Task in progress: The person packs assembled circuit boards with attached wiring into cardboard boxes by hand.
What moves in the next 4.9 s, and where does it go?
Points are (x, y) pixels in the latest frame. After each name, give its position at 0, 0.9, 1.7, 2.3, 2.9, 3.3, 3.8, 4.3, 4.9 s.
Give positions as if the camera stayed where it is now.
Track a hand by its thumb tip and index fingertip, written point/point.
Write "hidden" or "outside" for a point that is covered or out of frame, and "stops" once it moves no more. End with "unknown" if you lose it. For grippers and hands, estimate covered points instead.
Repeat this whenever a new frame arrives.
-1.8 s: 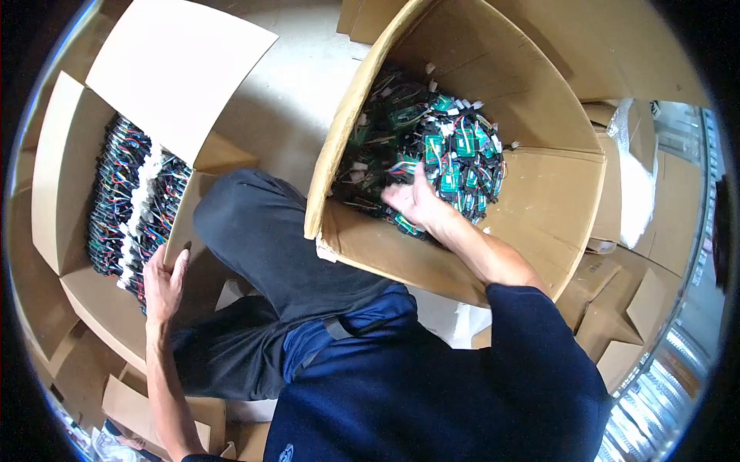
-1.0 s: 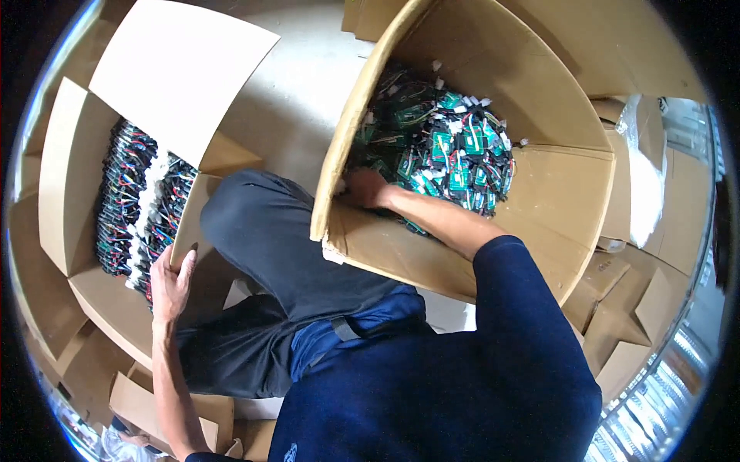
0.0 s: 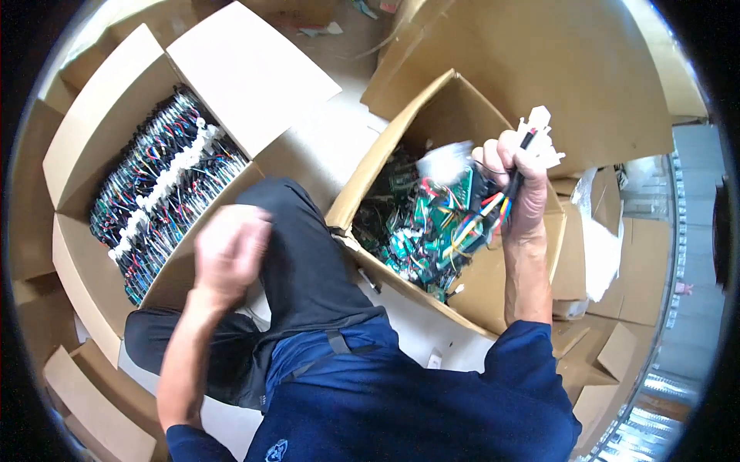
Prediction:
bunch of wired green circuit boards: (486, 202) (265, 224) (262, 257) (265, 270) (266, 259) (271, 261) (251, 242) (253, 295) (248, 264)
left hand: (263, 228)/(260, 216) (252, 220)/(263, 198) (211, 228)/(256, 199) (207, 271)/(267, 211) (240, 271)/(266, 236) (243, 267)/(270, 235) (200, 248)/(264, 190) (223, 322)/(268, 230) (198, 265)/(233, 227)
right hand: (520, 150)/(511, 164) (276, 268)/(271, 190) (341, 233)/(351, 175) (373, 221)/(367, 173) (355, 168)/(347, 163) (370, 164)/(366, 162) (531, 162)/(513, 167) (303, 160)/(303, 205) (275, 125)/(238, 178)

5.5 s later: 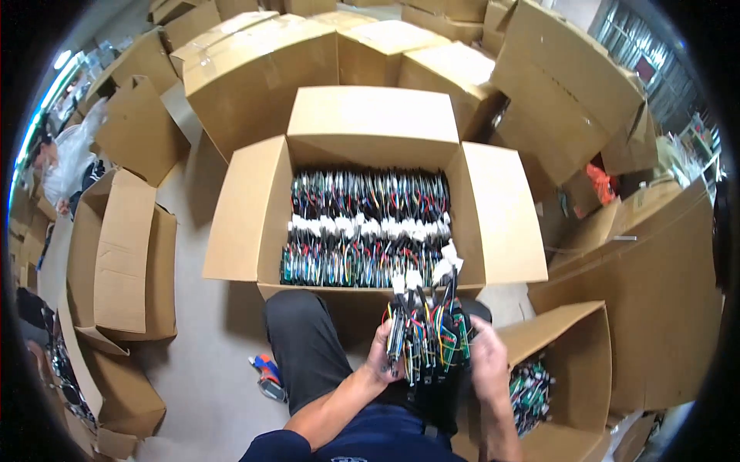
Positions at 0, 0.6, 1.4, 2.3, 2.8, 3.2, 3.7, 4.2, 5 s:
bunch of wired green circuit boards: (428, 335) (431, 338) (376, 339) (338, 359) (403, 209) (393, 271) (397, 274) (392, 275) hidden
left hand: (391, 317)/(421, 316) (401, 334)/(430, 316) (375, 347)/(341, 333) (323, 386)/(306, 360) (377, 227)/(370, 216) (379, 269)/(358, 269) (381, 283)/(372, 274) (413, 234)/(411, 226) (402, 247)/(396, 250)
right hand: (472, 334)/(469, 318) (454, 357)/(459, 318) (408, 348)/(412, 318) (356, 381)/(374, 345) (424, 232)/(441, 201) (410, 276)/(421, 266) (408, 272)/(419, 265) (399, 279)/(412, 272) (541, 408)/(542, 415)

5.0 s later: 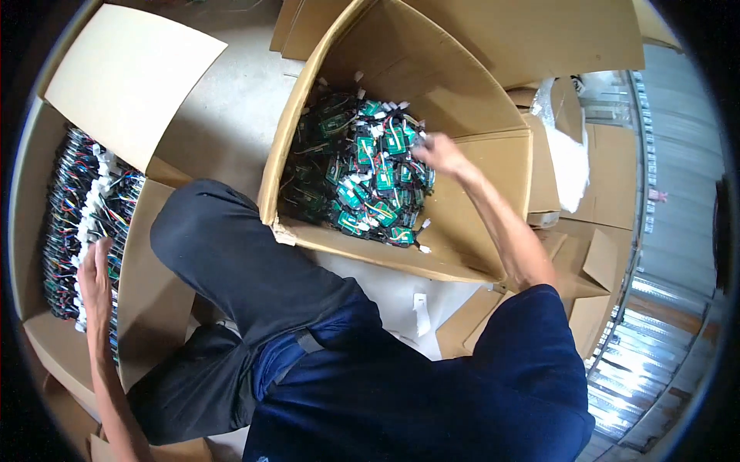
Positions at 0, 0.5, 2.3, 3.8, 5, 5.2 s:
bunch of wired green circuit boards: hidden hidden hidden (121, 361) (167, 337) (195, 320)
left hand: (100, 246)/(107, 244) (134, 275)/(122, 262) (156, 264)/(132, 250) (102, 390)/(87, 304) (142, 351)/(148, 277) (154, 337)/(172, 266)
right hand: (411, 152)/(422, 155) (350, 205)/(357, 186) (346, 86)/(358, 84) (166, 347)/(74, 329) (207, 403)/(132, 260) (249, 364)/(179, 211)

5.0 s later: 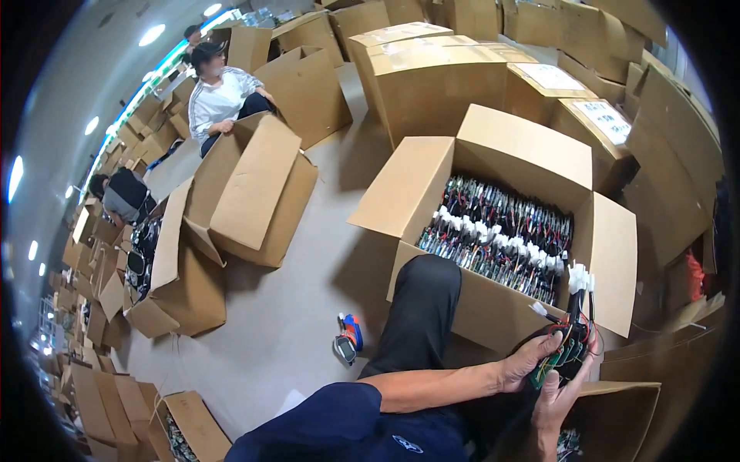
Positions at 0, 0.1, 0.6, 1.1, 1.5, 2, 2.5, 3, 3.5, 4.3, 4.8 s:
bunch of wired green circuit boards: (561, 352) (562, 369) (523, 320) (532, 345) (515, 334) (509, 333) (522, 348) (529, 352) (529, 352) (514, 351) (518, 322)
left hand: (556, 333)/(576, 342) (563, 345)/(581, 357) (519, 288)/(542, 297) (530, 307)/(547, 328) (517, 302)/(535, 314) (509, 309)/(526, 318) (503, 316)/(526, 333) (515, 318)/(546, 336) (517, 318)/(555, 340) (494, 308)/(530, 323) (492, 286)/(523, 294)
right hand: (558, 376)/(596, 340) (570, 399)/(602, 360) outside outside outside (543, 453)/(550, 442) (525, 453)/(539, 441) outside outside/(623, 443) (537, 367)/(547, 348) (534, 350)/(551, 330)

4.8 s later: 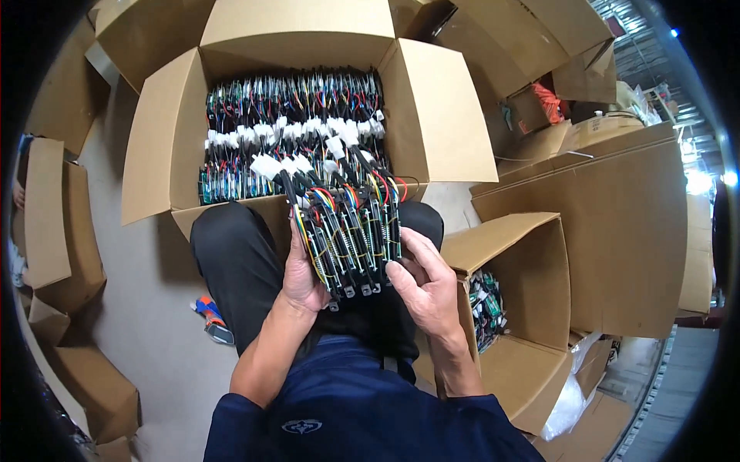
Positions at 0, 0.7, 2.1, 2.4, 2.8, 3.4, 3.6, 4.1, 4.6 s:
bunch of wired green circuit boards: (350, 243) (333, 279) (375, 176) stops
left hand: (291, 216)/(338, 200) (295, 258)/(315, 237) (360, 177)/(357, 185) (359, 176)/(352, 185) (395, 171)/(391, 148) (389, 183)/(390, 150) (349, 181)/(352, 150) (339, 174)/(340, 142) (332, 187)/(340, 155)
right hand: (391, 267)/(400, 230) (350, 304)/(346, 255) (383, 191)/(397, 174) (382, 189)/(393, 175) (400, 165)/(405, 139) (404, 167)/(403, 151) (404, 169)/(403, 155) (406, 171)/(405, 158) (402, 161)/(404, 147)

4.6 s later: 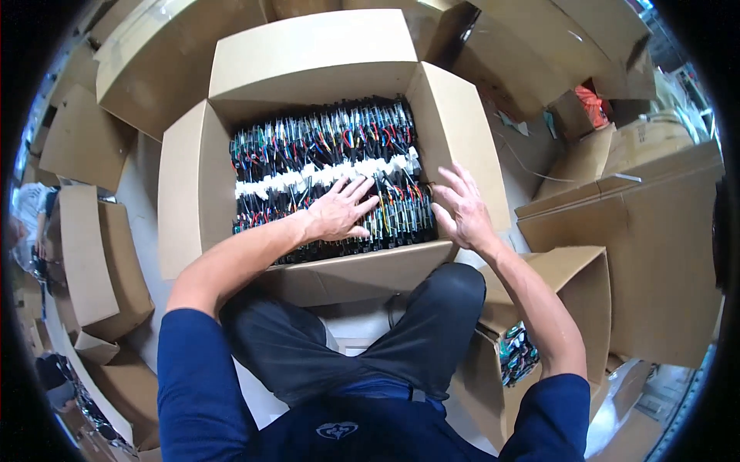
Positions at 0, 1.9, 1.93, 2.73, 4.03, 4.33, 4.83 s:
pair of wired green circuit boards: hidden hidden hidden hidden (417, 326) (435, 332) (422, 338)
left hand: (368, 232)/(374, 196) (378, 255)/(377, 233) (378, 255)/(378, 233) (395, 259)/(390, 238) (410, 299)/(423, 299) (421, 315)/(425, 287) (384, 286)/(383, 245)
right hand: (437, 206)/(440, 189) (513, 350)/(527, 352) (507, 348)/(519, 348) (500, 352)/(505, 354) (454, 396)/(470, 367) (432, 400)/(443, 345) (474, 393)/(450, 348)

